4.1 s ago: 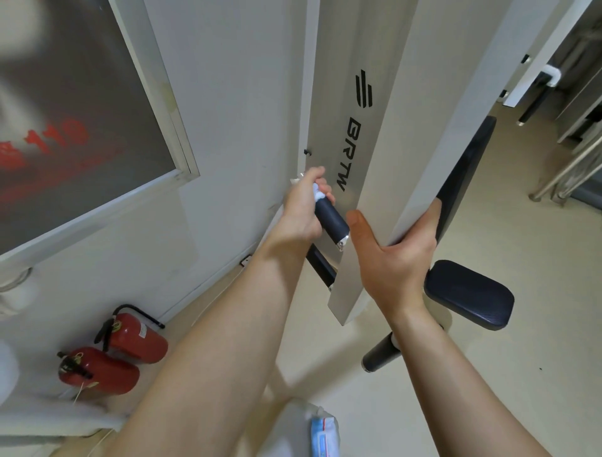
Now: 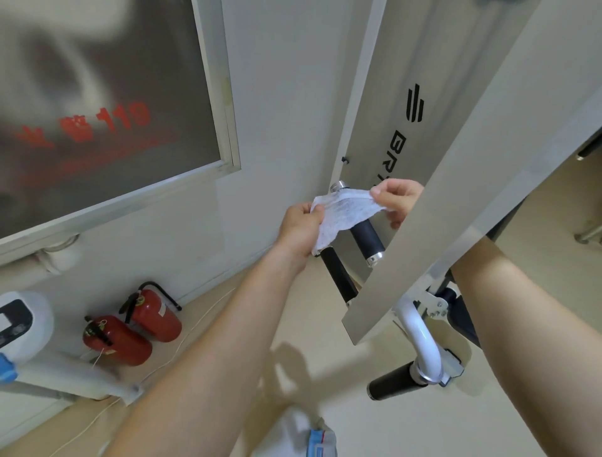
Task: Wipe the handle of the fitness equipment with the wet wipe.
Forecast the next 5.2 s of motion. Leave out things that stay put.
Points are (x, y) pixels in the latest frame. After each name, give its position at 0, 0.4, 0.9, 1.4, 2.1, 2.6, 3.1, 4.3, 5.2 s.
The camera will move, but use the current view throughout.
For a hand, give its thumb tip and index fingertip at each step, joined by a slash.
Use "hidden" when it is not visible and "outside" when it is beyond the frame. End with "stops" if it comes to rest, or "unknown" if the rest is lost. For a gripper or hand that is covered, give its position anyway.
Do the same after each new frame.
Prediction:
white wet wipe: (344, 209) (356, 205) (344, 215) (360, 207) (370, 209) (383, 228) (365, 199) (326, 228) (266, 283)
left hand: (319, 208)/(327, 216) (342, 206)/(339, 210) (338, 202)/(333, 207) (371, 178)/(376, 202) (385, 186)/(374, 204) (406, 226)/(398, 246) (355, 192)/(385, 208) (282, 242)/(283, 242) (263, 246)/(249, 254)
right hand: (369, 192)/(374, 202) (360, 194)/(363, 205) (333, 202)/(335, 217) (414, 191)/(391, 200) (511, 221)/(443, 198) (524, 223)/(445, 208) (510, 211)/(434, 200) (317, 271)/(314, 251) (279, 259)/(281, 284)

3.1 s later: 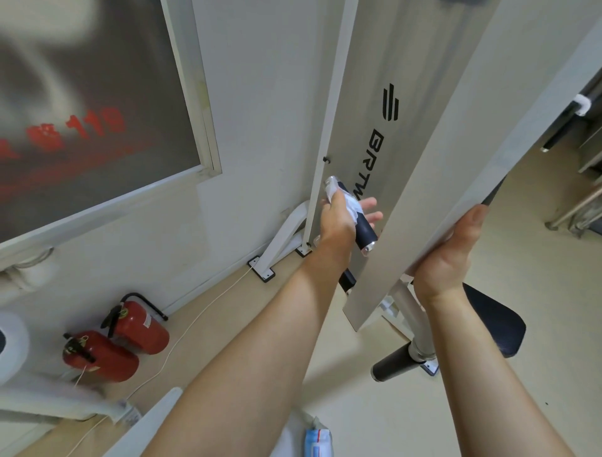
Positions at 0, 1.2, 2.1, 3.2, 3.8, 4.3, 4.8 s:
white wet wipe: (345, 198) (309, 228) (252, 286) (314, 250) (306, 252) (325, 261) (321, 262)
left hand: (335, 191)/(365, 206) (265, 244)/(267, 244) (247, 249)/(233, 258) (297, 250)/(297, 245) unknown
right hand: (476, 202)/(409, 196) (301, 271)/(297, 251) (264, 262)/(267, 286) (341, 250)/(341, 246) (313, 261)/(319, 254) (329, 302)/(324, 294) (363, 258)/(432, 250)

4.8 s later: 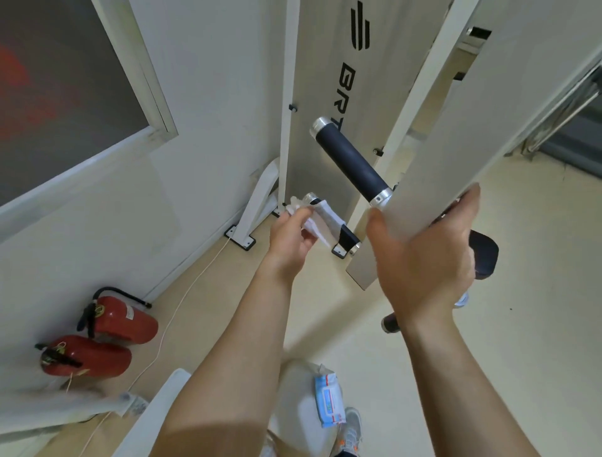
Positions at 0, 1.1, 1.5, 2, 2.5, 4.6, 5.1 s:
white wet wipe: (318, 219) (333, 207) (347, 218) (354, 221) (355, 225) (312, 204) (328, 234)
left hand: (311, 210)/(311, 208) (329, 174)/(330, 187) (331, 178)/(348, 195) (346, 186)/(345, 199) (348, 188)/(359, 207) (302, 166)/(315, 184) (345, 240)/(346, 240)
right hand: (384, 203)/(460, 182) (392, 209)/(454, 189) (394, 208)/(458, 188) (392, 204)/(453, 187) (397, 206)/(458, 191) (385, 217)/(445, 196) (389, 226)/(451, 190)

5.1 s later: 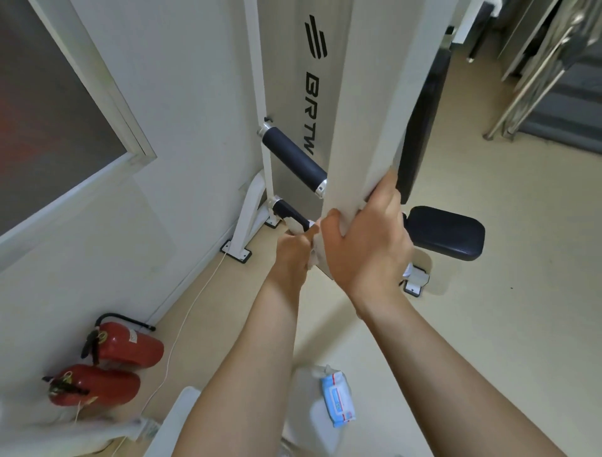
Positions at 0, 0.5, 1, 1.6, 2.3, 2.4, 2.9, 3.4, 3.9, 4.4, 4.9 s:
white wet wipe: (299, 229) (256, 270) (519, 356) (552, 179) (564, 62) (568, 50) (520, 29) (482, 31) (490, 28) (495, 30) (484, 44)
left hand: (316, 232)/(317, 232) (250, 272)/(259, 272) (519, 331)/(503, 318) (534, 164)/(523, 166) (562, 41)/(553, 49) (562, 31)/(554, 41) (508, 18)/(504, 23) (477, 28)/(474, 30) (488, 26)/(480, 30) outside/(487, 11) outside/(484, 13)
right hand: (337, 208)/(386, 169) (355, 242)/(387, 189) (556, 339)/(509, 335) (577, 170)/(564, 174) (578, 72)/(586, 70) (586, 55)/(588, 56) (535, 24)/(522, 27) (482, 23)/(481, 15) (496, 24)/(483, 20) (489, 26)/(492, 27) (479, 41)/(483, 42)

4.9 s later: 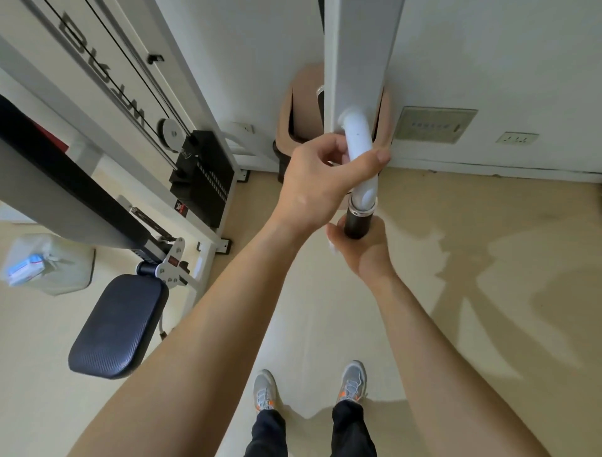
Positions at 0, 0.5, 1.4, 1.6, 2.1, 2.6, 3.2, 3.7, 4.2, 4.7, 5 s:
white wet wipe: (334, 245) (338, 241) (360, 217) (336, 235) (349, 232) (368, 219) (343, 238) (340, 250) (314, 274) (217, 224) (217, 182)
left hand: (386, 153)/(353, 174) (393, 151)/(362, 173) (381, 154)/(359, 172) (380, 155)/(356, 174) (393, 153)/(368, 174) (394, 151)/(366, 172) (387, 150)/(363, 170) (389, 153)/(364, 173) (299, 189)/(300, 203) (201, 203)/(203, 204) (210, 133)/(210, 145)
right hand: (328, 224)/(342, 241) (340, 229)/(346, 243) (325, 220)/(344, 222) (320, 236)/(335, 242) (338, 227)/(351, 242) (335, 210)/(342, 213) (332, 232)/(341, 243) (333, 231)/(342, 244) (303, 252)/(301, 260) (239, 184)/(208, 194) (242, 160)/(241, 169)

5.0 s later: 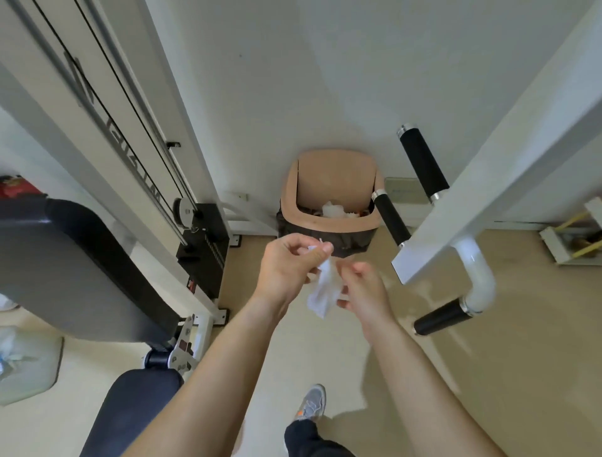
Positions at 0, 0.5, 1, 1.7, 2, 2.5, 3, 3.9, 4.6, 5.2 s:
white wet wipe: (325, 285) (320, 216) (389, 153) (446, 158) (439, 155) (443, 191) (433, 161) (438, 177) (436, 170) (432, 182)
left hand: (329, 246)/(322, 253) (317, 187)/(320, 193) (352, 164)/(354, 170) (456, 129)/(458, 150) (455, 111)/(463, 144) (465, 125)/(468, 161) (404, 113)/(421, 142) (408, 119)/(419, 142) (408, 123)/(422, 142) (422, 137)/(465, 161)
right hand: (340, 261)/(336, 268) (334, 196)/(329, 200) (456, 60)/(451, 76) (458, 147)/(583, 153) (490, 136)/(584, 131) (484, 138)/(568, 140) (487, 135)/(578, 131) (490, 139)/(576, 132) (490, 140)/(581, 126) (494, 137)/(585, 133)

